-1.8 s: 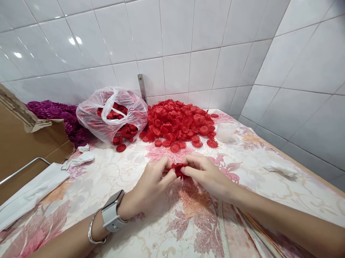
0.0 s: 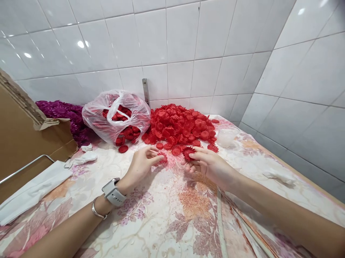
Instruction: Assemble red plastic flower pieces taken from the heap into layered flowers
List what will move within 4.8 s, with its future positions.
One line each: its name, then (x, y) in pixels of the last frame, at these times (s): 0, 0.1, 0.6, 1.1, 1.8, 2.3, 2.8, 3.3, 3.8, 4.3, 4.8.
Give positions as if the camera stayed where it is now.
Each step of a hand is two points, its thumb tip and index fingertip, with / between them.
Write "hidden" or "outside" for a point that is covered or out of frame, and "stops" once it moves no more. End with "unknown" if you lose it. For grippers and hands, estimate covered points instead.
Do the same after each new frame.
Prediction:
stack of red plastic flower pieces: (189, 153) (186, 158) (183, 166) (187, 169) (177, 166) (168, 158) (163, 155) (167, 157) (177, 165) (183, 171) (183, 174)
clear plastic cup: (226, 138) (226, 138) (226, 138) (226, 138) (226, 138) (226, 137) (198, 149) stops
left hand: (165, 157)/(162, 153) (160, 154)/(158, 149) (180, 168)/(180, 163) (181, 170)/(177, 166) (177, 166)/(175, 164) (169, 159)/(170, 160) (165, 156)/(166, 156) (168, 157)/(171, 157) (176, 168)/(175, 170) (180, 171)/(185, 175) (179, 168)/(180, 174)
right hand: (188, 156)/(189, 156) (184, 159)/(185, 160) (180, 164)/(178, 167) (180, 166)/(182, 169) (217, 124)/(215, 126) (228, 133)/(228, 139) (205, 148)/(205, 156) (195, 149)/(194, 150) (182, 181)/(177, 184) (184, 172)/(181, 177) (180, 172)/(174, 170)

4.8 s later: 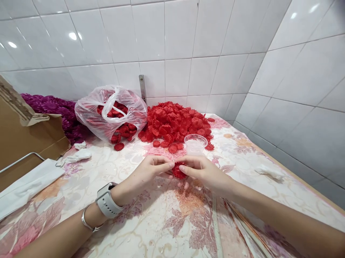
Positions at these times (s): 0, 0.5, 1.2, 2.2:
left hand: (176, 165)/(177, 171) (177, 167)/(177, 165) (176, 170)/(176, 167) (176, 172)/(176, 171)
right hand: (177, 169)/(171, 167) (174, 169)/(170, 172) (175, 173)/(177, 179) (179, 175)/(177, 181)

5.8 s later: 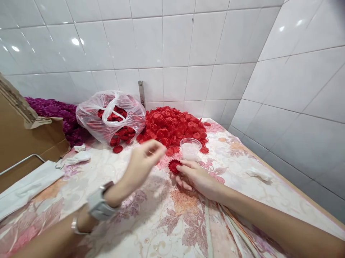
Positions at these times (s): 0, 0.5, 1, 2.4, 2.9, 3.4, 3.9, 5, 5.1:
stack of red plastic flower pieces: (175, 166) (172, 168) (170, 172) (171, 169) (172, 171) (172, 172) (173, 171) (174, 176) (173, 176)
right hand: (174, 166)/(175, 174) (170, 170)/(169, 178) (171, 172)/(170, 180) (172, 174)/(173, 182) (175, 171)/(178, 181) (175, 174)/(179, 179) (175, 171)/(179, 177) (176, 179)/(179, 187) (176, 178)/(177, 187)

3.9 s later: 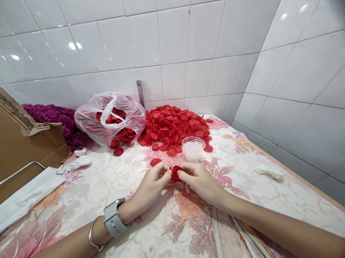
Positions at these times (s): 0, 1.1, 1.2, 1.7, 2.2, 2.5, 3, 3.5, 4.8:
red plastic flower piece: hidden hidden hidden (171, 177) (164, 165) (156, 157) hidden hidden (162, 161)
left hand: (174, 171)/(170, 177) (175, 182)/(172, 193) (174, 180)/(174, 191) (174, 175)/(175, 185) (169, 163)/(166, 169) (157, 155)/(154, 154) (175, 171)/(175, 169) (175, 175)/(172, 173) (175, 175)/(176, 178)
right hand: (178, 173)/(183, 180) (180, 181)/(183, 190) (180, 180)/(181, 191) (180, 180)/(180, 188) (180, 172)/(179, 181) (178, 170)/(179, 183) (173, 171)/(171, 179) (174, 172)/(177, 183) (172, 178)/(179, 186)

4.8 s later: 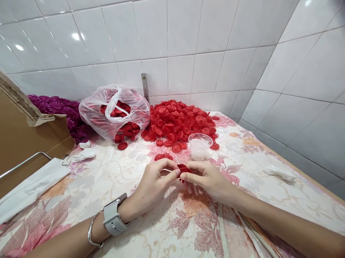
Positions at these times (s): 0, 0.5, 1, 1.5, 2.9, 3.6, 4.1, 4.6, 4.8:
stack of red plastic flower pieces: (183, 171) (184, 171) (183, 173) (184, 173) (196, 180) (192, 176) (190, 173) (191, 172) (194, 175)
red plastic flower piece: hidden hidden hidden hidden (181, 180) (179, 172) (175, 170) (176, 171) (177, 173)
left hand: (181, 171)/(181, 174) (180, 169)/(177, 170) (186, 178)/(182, 171) (177, 166)/(177, 174) (183, 176)/(177, 180) (185, 176)/(177, 177) (183, 169)/(181, 177) (182, 171)/(184, 177) (182, 174)/(184, 181)
right hand: (178, 174)/(184, 182) (183, 168)/(184, 179) (179, 167)/(185, 182) (181, 173)/(185, 181) (189, 180)/(191, 185) (187, 178)/(188, 186) (186, 175)/(189, 181) (190, 175)/(189, 179) (195, 181)/(192, 184)

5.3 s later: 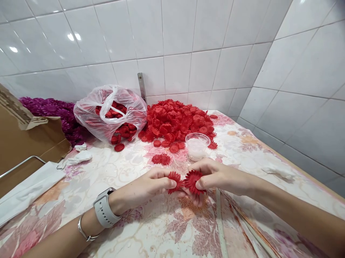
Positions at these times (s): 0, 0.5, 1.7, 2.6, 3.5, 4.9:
stack of red plastic flower pieces: (195, 182) (195, 167) (181, 171) (182, 178) (181, 168) (176, 176)
red plastic flower piece: (174, 182) (165, 158) (163, 159) (163, 159) (163, 159) hidden
left hand: (180, 185)/(187, 190) (172, 162)/(171, 164) (177, 170)/(177, 172) (179, 176)/(179, 180) (178, 171)/(178, 169) (169, 178)/(159, 175)
right hand: (195, 190)/(189, 198) (192, 171)/(193, 177) (176, 171)/(179, 177) (177, 184)/(190, 187) (181, 164)/(183, 173) (178, 165)/(185, 175)

